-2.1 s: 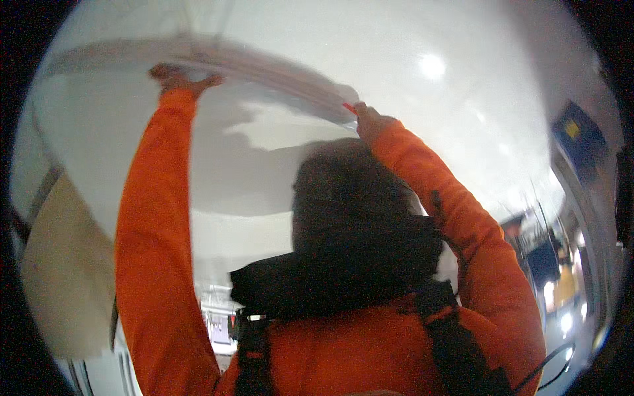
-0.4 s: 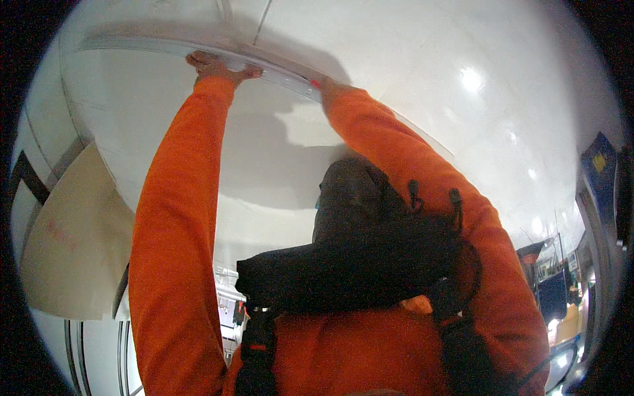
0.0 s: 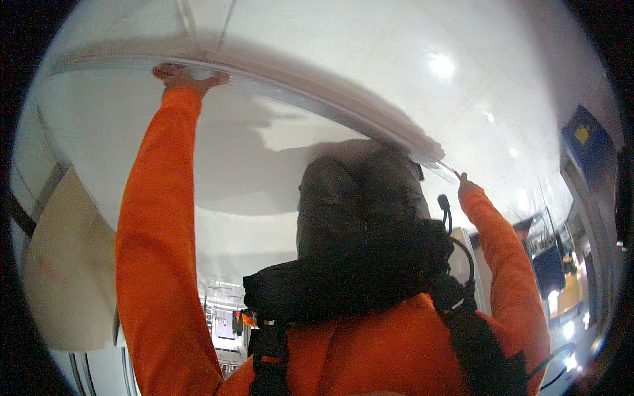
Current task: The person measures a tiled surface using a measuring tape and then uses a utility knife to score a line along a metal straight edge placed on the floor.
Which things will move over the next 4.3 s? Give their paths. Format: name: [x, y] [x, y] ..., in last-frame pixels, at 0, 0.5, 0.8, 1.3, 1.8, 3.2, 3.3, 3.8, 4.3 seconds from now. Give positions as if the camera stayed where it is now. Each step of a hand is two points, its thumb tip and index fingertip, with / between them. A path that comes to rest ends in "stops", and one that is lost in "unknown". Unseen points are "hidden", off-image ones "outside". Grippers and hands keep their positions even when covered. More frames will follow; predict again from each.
red utility knife: [455, 172] [276, 78] [269, 81] [272, 83] [269, 81] [226, 66] [233, 65] [448, 174] [374, 110]
long metal straight edge: [263, 87] [238, 71] [235, 75] [237, 79] [232, 76] [217, 64] [223, 64] [249, 75] hidden
left hand: [221, 79]/[166, 59] [232, 77]/[171, 58] [232, 78]/[173, 58] [224, 84]/[165, 67] [235, 78]/[168, 61] [234, 71]/[165, 57] [239, 69]/[171, 53] [240, 73]/[172, 57] unknown
right hand: [456, 174]/[460, 179] [281, 87]/[287, 82] [283, 82]/[292, 84] [275, 89]/[287, 88] [282, 90]/[288, 82] [232, 60]/[257, 73] [240, 60]/[266, 75] [445, 175]/[450, 176] [388, 125]/[387, 118]

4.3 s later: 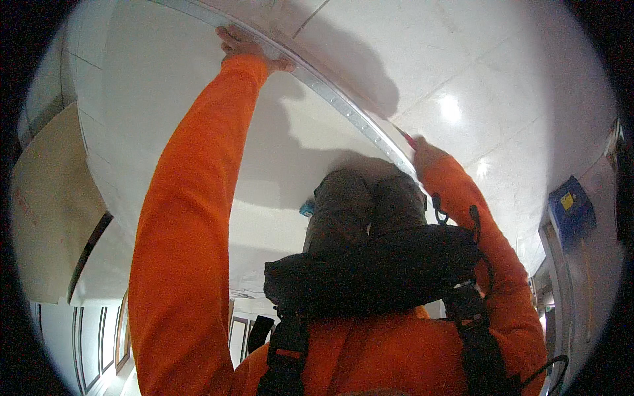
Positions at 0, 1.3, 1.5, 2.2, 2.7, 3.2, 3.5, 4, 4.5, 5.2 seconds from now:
red utility knife: [409, 139] [385, 137] [429, 191] [375, 138] [457, 231] [392, 147] [396, 154] [424, 190] [435, 195] [465, 235]
long metal straight edge: hidden [312, 94] [316, 98] [291, 92] [300, 99] [308, 93] [306, 95] [303, 97] [294, 95] [308, 97]
right hand: [419, 156]/[417, 149] [405, 169]/[403, 156] [434, 205]/[433, 194] [390, 154]/[387, 143] [452, 220]/[450, 208] [402, 163]/[400, 151] [405, 171]/[402, 157] [431, 203]/[430, 193] [438, 204]/[436, 193] [453, 225]/[452, 213]

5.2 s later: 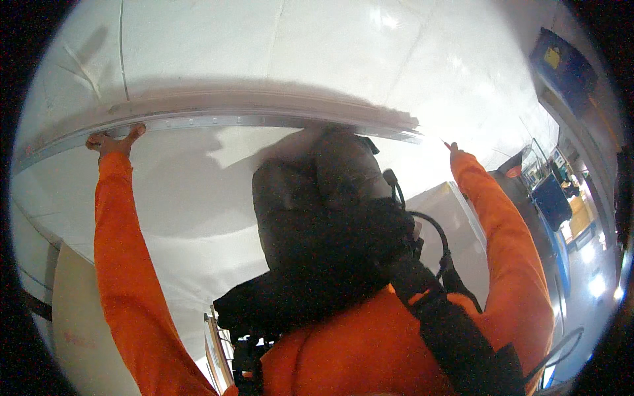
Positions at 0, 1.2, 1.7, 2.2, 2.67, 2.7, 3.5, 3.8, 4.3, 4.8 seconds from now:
red utility knife: [449, 147] [407, 132] [317, 117] [380, 123] [376, 106] [372, 100] [362, 102] [355, 106] [358, 96] [358, 107]
long metal straight edge: [198, 121] [193, 125] [198, 119] [199, 118] [197, 116] [196, 115] [218, 114] stops
long thin strip of white board: [218, 100] [218, 100] [218, 100] [218, 100] [218, 100] [218, 100] [252, 103] [245, 104] [256, 102] [255, 103]
left hand: [137, 133]/[94, 140] [132, 137]/[94, 142] [144, 126]/[90, 138] [142, 127]/[94, 133] [139, 124]/[89, 131] [140, 124]/[90, 131] [201, 98]/[197, 76] [207, 100]/[202, 85] [219, 100]/[207, 90] [212, 103]/[205, 95]
right hand: [429, 143]/[421, 130] [409, 137]/[405, 130] [337, 129]/[329, 118] [390, 130]/[387, 123] [376, 117]/[377, 103] [370, 113]/[372, 97] [367, 115]/[363, 94] [359, 114]/[357, 96] [359, 105]/[359, 93] [359, 110]/[359, 99]

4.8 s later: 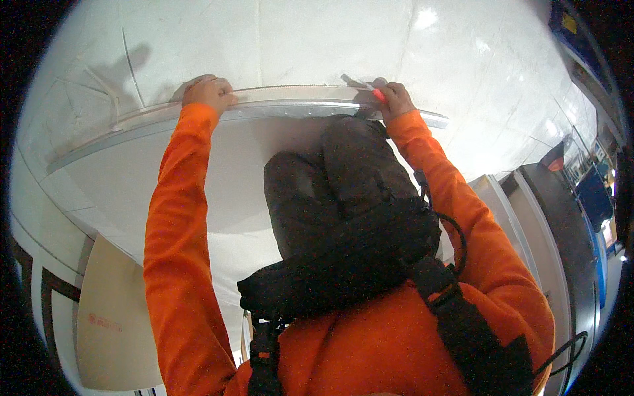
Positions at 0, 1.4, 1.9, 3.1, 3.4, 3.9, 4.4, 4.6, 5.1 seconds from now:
red utility knife: [378, 94] [458, 126] [371, 106] [398, 107] [360, 106] [299, 111] [230, 73] [229, 24] outside
long metal straight edge: [241, 111] [241, 111] [241, 111] [237, 116] [240, 110] [154, 138] [108, 134] [107, 103] [100, 80]
long thin strip of white board: [258, 93] [248, 92] [248, 85] [140, 9] stops
left hand: [232, 99]/[226, 93] [226, 91]/[220, 87] [229, 87]/[224, 83] [302, 120]/[302, 99] [296, 116]/[300, 98] [192, 168]/[175, 182] [198, 165]/[184, 176] [200, 162]/[186, 176] [192, 158]/[175, 176]
right hand: [380, 97]/[379, 86] [453, 130]/[452, 122] [391, 118]/[384, 106] [413, 119]/[411, 114] [378, 116]/[375, 105] [306, 124]/[300, 105] [229, 89]/[226, 64] [235, 45]/[234, 20] [250, 9]/outside

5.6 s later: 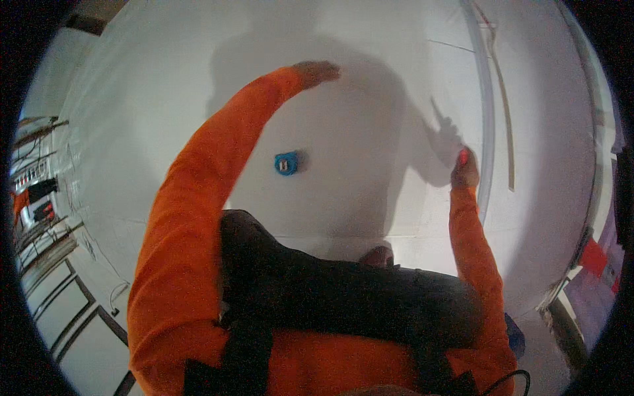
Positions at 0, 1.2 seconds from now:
red utility knife: [463, 155] [345, 361]
blue tape measure: [286, 163] outside
left hand: [328, 94]/[326, 74] outside/[301, 390]
right hand: [452, 157]/[455, 150] [336, 385]/[342, 376]

